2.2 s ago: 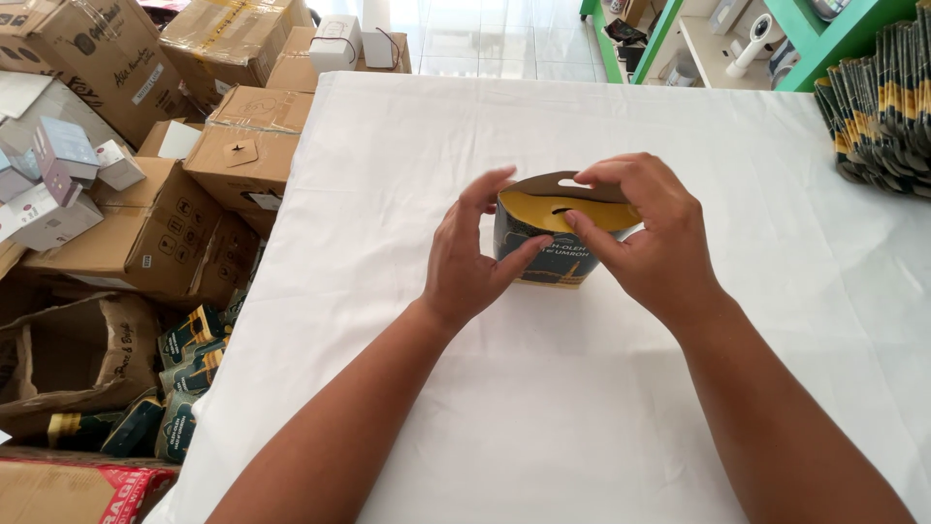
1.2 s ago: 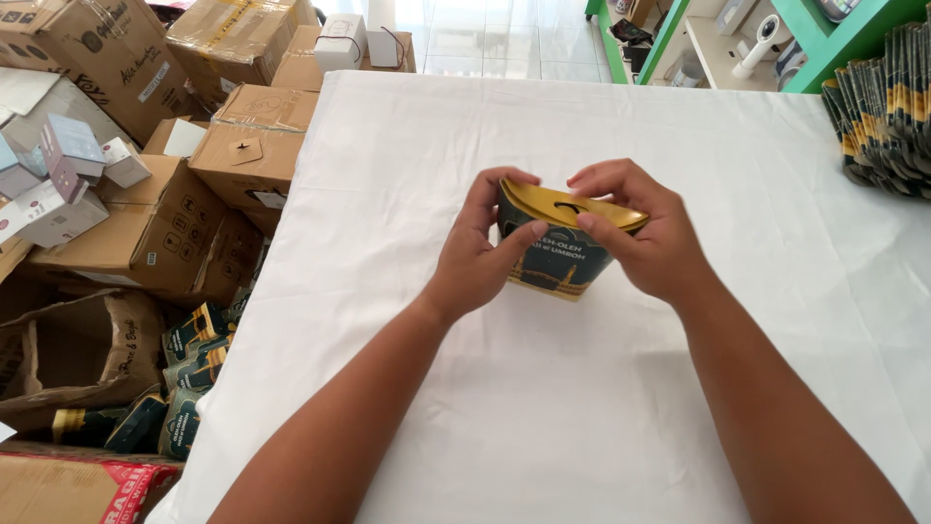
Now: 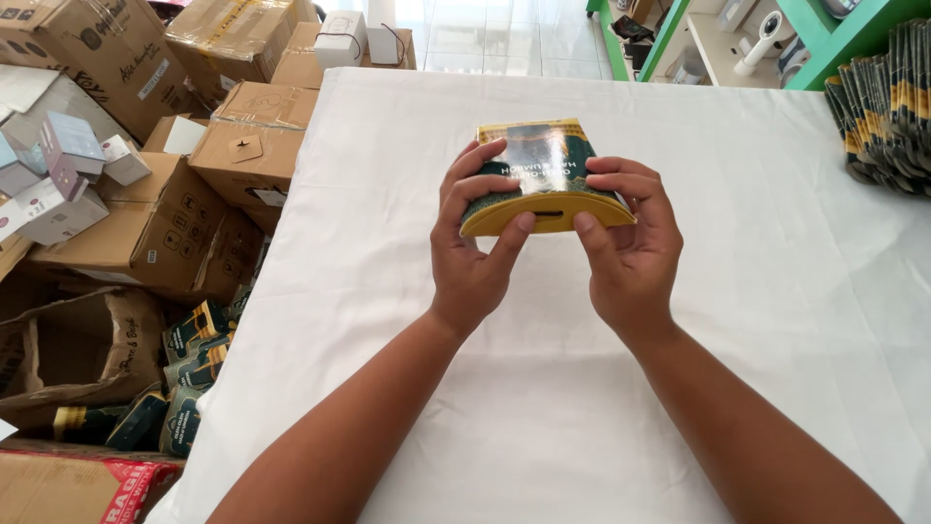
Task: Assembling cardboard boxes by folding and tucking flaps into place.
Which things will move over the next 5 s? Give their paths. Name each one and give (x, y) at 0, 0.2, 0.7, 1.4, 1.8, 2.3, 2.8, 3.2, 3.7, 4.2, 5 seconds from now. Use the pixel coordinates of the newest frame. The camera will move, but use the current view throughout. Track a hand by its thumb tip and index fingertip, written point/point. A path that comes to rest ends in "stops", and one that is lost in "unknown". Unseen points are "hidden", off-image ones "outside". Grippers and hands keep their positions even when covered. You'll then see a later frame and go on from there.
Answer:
green and gold cardboard gift box: (541, 176) (548, 178) (546, 216) (541, 240) (549, 241) (546, 247) (553, 245) (546, 238) (544, 230) (552, 202) (545, 218)
left hand: (531, 212)/(515, 187) (541, 220)/(528, 211) (533, 212)/(525, 229) (476, 180)/(504, 209) (530, 227)/(530, 212) (536, 230)/(545, 214) (532, 230)/(550, 220) (526, 222)/(513, 178) (514, 213)/(494, 159) (586, 261)/(542, 176) (501, 251)/(501, 259)
right hand: (585, 212)/(598, 186) (573, 219)/(600, 202) (594, 201)/(580, 200) (603, 194)/(589, 247) (591, 184)/(593, 169) (555, 199)/(562, 197) (604, 148)/(600, 111) (574, 234)/(595, 181) (557, 245)/(576, 218) (608, 232)/(586, 193) (591, 231)/(591, 220)

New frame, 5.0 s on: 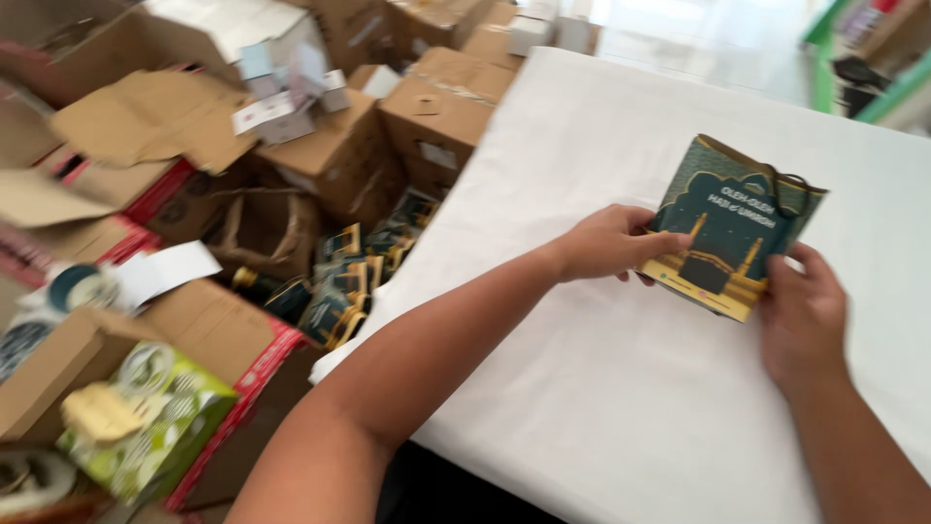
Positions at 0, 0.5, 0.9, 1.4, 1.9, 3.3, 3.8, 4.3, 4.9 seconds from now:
green and gold cardboard gift box: (732, 229) (318, 176) (297, 301) hidden hidden hidden hidden hidden hidden
green and gold cardboard gift box: hidden hidden hidden hidden hidden hidden (739, 197) (730, 216) (773, 217)
left hand: (689, 242)/(674, 254) (307, 195)/(302, 203) (286, 288)/(250, 304) (550, 173)/(556, 128) (728, 294)/(729, 266) (728, 267)/(726, 238) (683, 179)/(699, 178) (681, 192)/(690, 177) (707, 210)/(719, 212)

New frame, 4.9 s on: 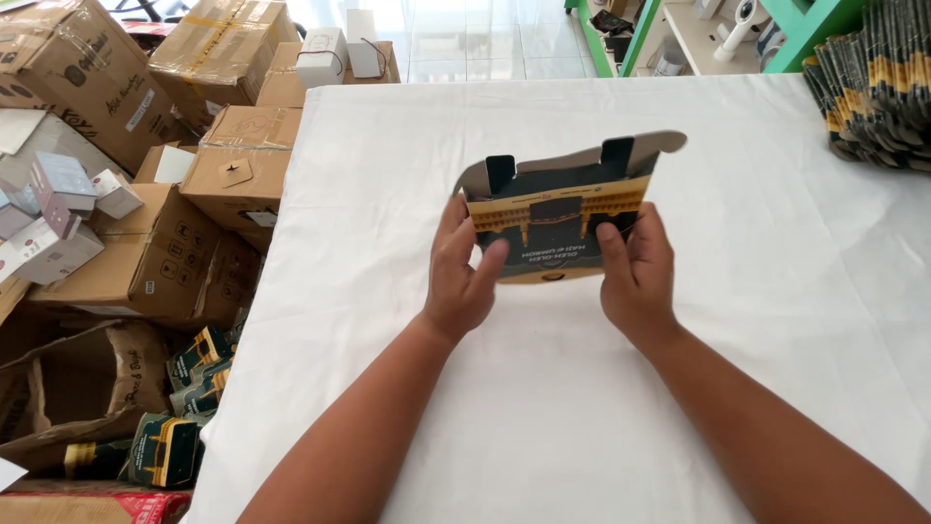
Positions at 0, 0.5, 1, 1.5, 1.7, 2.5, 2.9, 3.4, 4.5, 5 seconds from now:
green and gold cardboard gift box: (556, 218) (540, 222) (547, 240) (539, 231) (544, 233) (562, 256) (562, 261) (559, 257) (562, 247) (564, 247)
left hand: (494, 238)/(512, 228) (498, 227)/(501, 210) (577, 312)/(495, 182) (559, 280)/(490, 180) (553, 277)/(492, 184) (536, 258)/(550, 248) (518, 257)/(540, 247) (518, 246)/(529, 224) (564, 297)/(570, 275) (563, 296)/(576, 286)
right hand: (613, 223)/(607, 225) (573, 247)/(569, 210) (549, 308)/(589, 202) (549, 297)/(596, 193) (575, 274)/(686, 177) (581, 266)/(555, 233) (613, 264)/(594, 239) (632, 265)/(686, 213) (589, 304)/(594, 266) (588, 295)/(596, 274)

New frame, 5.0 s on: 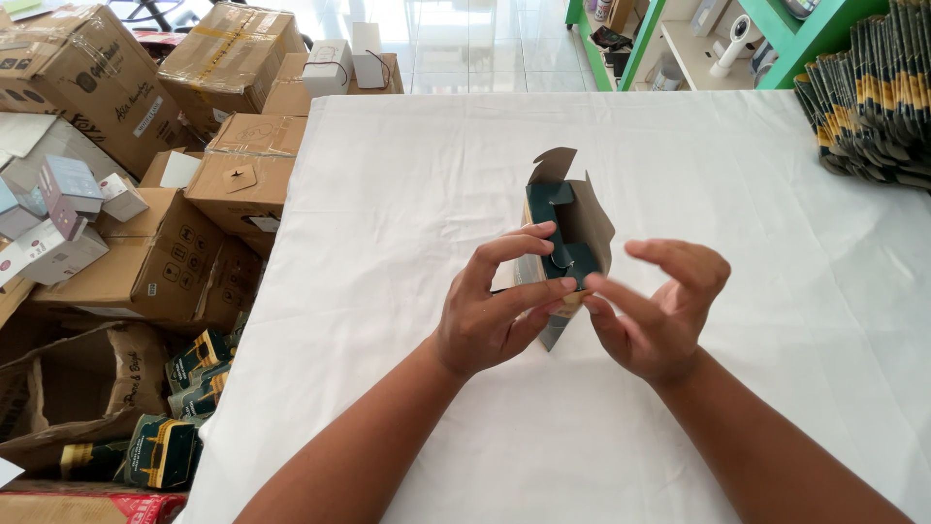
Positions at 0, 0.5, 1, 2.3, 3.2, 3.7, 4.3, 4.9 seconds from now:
green and gold cardboard gift box: (560, 252) (558, 251) (558, 254) (566, 266) (565, 259) (579, 230) (583, 247) (583, 251)
left hand: (559, 299)/(572, 289) (561, 294)/(570, 281) (504, 249)/(497, 198) (582, 324)/(576, 283) (577, 313)/(565, 276) (544, 267)/(545, 256) (562, 280)/(564, 255) (564, 282)/(557, 261)
right hand: (584, 299)/(591, 278) (581, 294)/(598, 278) (616, 271)/(621, 227) (602, 294)/(596, 273) (585, 299)/(592, 283) (562, 315)/(561, 280) (578, 261)/(587, 266) (586, 254)/(593, 266)

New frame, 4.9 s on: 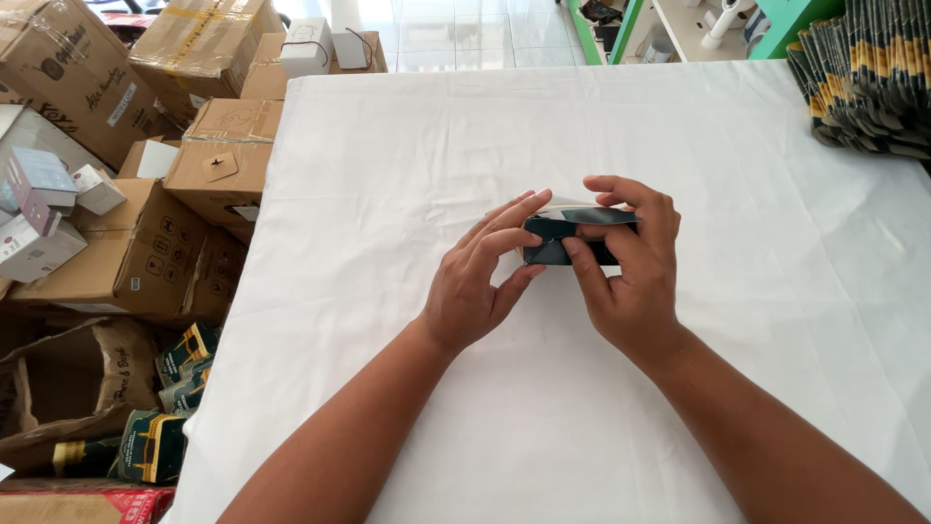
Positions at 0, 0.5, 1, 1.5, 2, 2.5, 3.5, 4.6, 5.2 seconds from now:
green and gold cardboard gift box: (567, 231) (568, 232) (570, 231) (552, 219) (534, 218) (533, 243) (530, 243) (510, 224) (508, 223)
left hand: (549, 264)/(541, 243) (548, 265)/(542, 242) (545, 263)/(534, 237) (514, 246)/(502, 228) (523, 231)/(519, 200) (562, 276)/(540, 252) (544, 266)/(541, 265) (509, 262)/(499, 196) (466, 249)/(464, 225)
right hand: (571, 234)/(579, 246) (574, 233)/(581, 254) (557, 262)/(562, 230) (613, 221)/(603, 206) (572, 220)/(553, 195) (568, 258)/(542, 219) (549, 247)/(536, 222) (553, 243)/(551, 212) (563, 236)/(563, 209)

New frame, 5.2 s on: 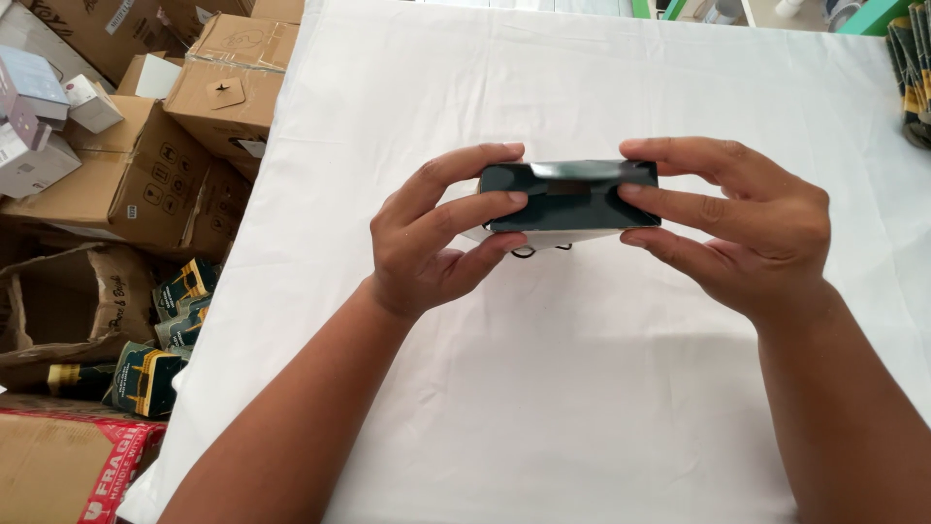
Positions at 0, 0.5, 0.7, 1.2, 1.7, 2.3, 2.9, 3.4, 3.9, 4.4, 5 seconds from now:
green and gold cardboard gift box: (564, 202) (547, 211) (565, 196) (580, 238) (586, 218) (576, 223) (591, 234) (593, 235) (593, 242) (570, 194) (584, 190)
left hand: (514, 230)/(514, 200) (509, 195)/(503, 147) (551, 233)/(525, 133) (590, 320)/(580, 237) (594, 311)/(591, 216) (586, 302)/(571, 215) (592, 317)/(560, 234) (593, 315)/(555, 237) (595, 325)/(564, 240) (598, 274)/(528, 165) (544, 237)/(522, 181)
right hand: (624, 224)/(631, 192) (586, 265)/(636, 154) (574, 263)/(591, 183) (614, 242)/(615, 151) (636, 195)/(639, 140) (613, 236)/(586, 168) (606, 220)/(632, 184) (617, 205)/(634, 178) (625, 205)/(599, 195) (573, 252)/(642, 134) (617, 231)/(689, 169)

